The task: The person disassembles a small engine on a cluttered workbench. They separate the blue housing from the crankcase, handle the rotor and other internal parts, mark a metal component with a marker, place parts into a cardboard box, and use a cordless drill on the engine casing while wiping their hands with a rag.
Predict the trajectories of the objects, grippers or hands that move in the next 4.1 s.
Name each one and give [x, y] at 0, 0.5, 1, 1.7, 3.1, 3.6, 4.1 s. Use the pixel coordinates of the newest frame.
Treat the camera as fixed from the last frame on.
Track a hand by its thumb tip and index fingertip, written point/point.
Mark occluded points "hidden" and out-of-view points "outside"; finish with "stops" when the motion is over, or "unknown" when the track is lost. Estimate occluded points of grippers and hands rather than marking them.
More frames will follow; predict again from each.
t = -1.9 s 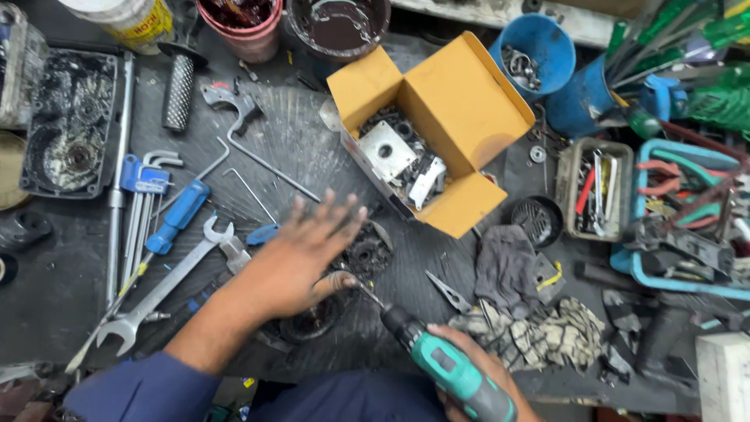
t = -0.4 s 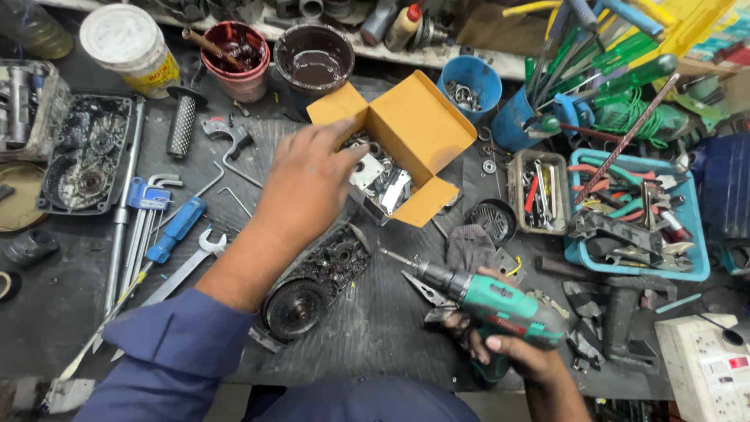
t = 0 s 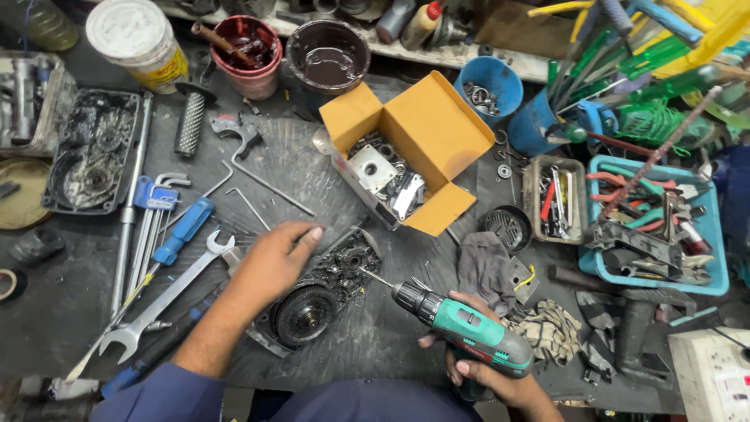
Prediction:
teal cordless drill: [471, 334] [447, 341] [441, 345] [440, 398] [427, 387] [437, 357] [441, 329]
left hand: [319, 234]/[318, 231] [329, 247]/[334, 244] [339, 243]/[343, 238] [369, 281]/[368, 230] [333, 260]/[362, 226] [340, 269]/[337, 248] [335, 266]/[333, 264]
right hand: [461, 366]/[456, 292] [436, 375]/[431, 305] [435, 374]/[423, 306] [458, 420]/[444, 383] [446, 409]/[435, 370] [433, 387]/[415, 323] [432, 369]/[423, 293]

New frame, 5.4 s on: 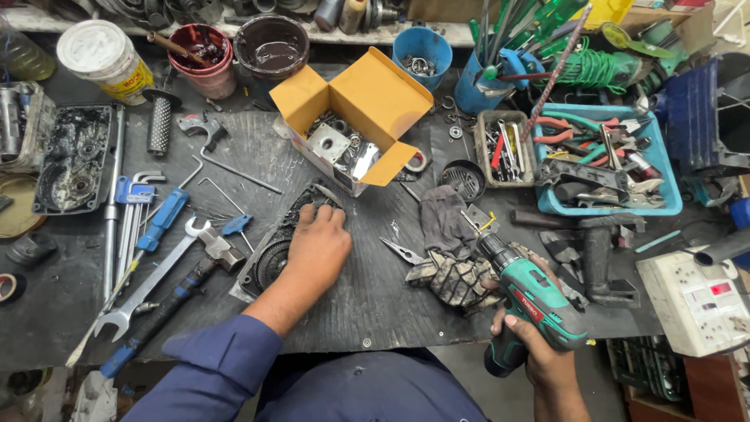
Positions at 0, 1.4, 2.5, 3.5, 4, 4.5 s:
teal cordless drill: [533, 299] [527, 263] stops
grey and checkered rags: [455, 246] [440, 289] [382, 240] [230, 381] [228, 326] [322, 325]
left hand: [336, 245]/[335, 242] [414, 243]/[458, 259] [375, 223]/[367, 209] [239, 326]/[283, 317] [188, 328]/[266, 299] outside/[305, 360]
right hand: [510, 321]/[532, 256] [488, 310]/[483, 293] [433, 297]/[408, 261] [209, 403]/[215, 297] [233, 375]/[267, 309] [403, 299]/[343, 287]

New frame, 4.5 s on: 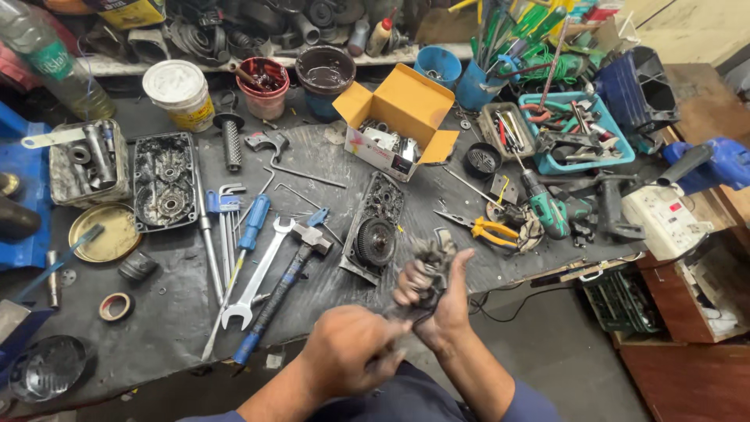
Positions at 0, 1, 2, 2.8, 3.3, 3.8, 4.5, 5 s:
engine casing with large gear: [375, 229] [375, 229] [368, 236] [388, 262] stops
grey and checkered rags: [427, 275] [279, 271] [228, 233] [228, 233] [228, 233] [227, 229] [169, 266] [168, 288]
left hand: [415, 361]/[417, 309] [286, 225]/[279, 240] [376, 308]/[310, 285] [334, 293]/[313, 272] [279, 190]/[281, 187] [274, 233]/[261, 204] [124, 235]/[130, 252] [237, 285]/[227, 263]
right hand: [471, 252]/[416, 256] [432, 323]/[411, 305] [395, 221]/[387, 188] [437, 282]/[433, 240] [456, 267]/[462, 239] [468, 308]/[475, 285] [402, 326]/[395, 306] [411, 325]/[404, 306]

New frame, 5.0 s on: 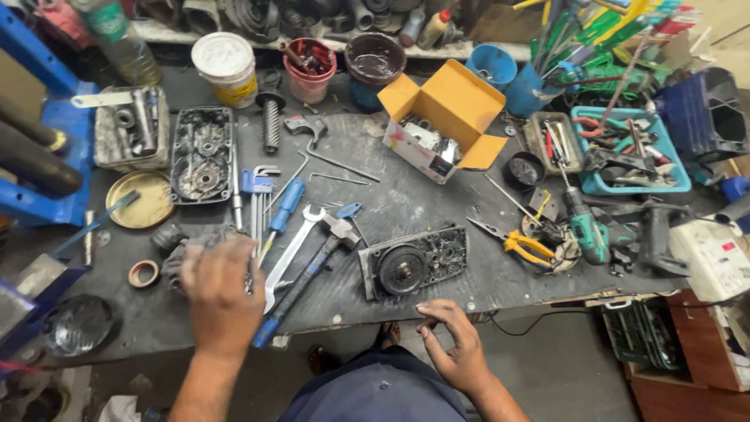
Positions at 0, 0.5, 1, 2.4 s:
blue T-handle hex key: [350, 212] [350, 212] [350, 212] [493, 298]
left hand: [258, 265]/[252, 242] [279, 227]/[270, 220] [296, 178]/[289, 171] [467, 306]/[465, 293]
right hand: [425, 329]/[421, 309] [452, 323]/[452, 302] [467, 309]/[467, 289] [481, 304]/[471, 295]

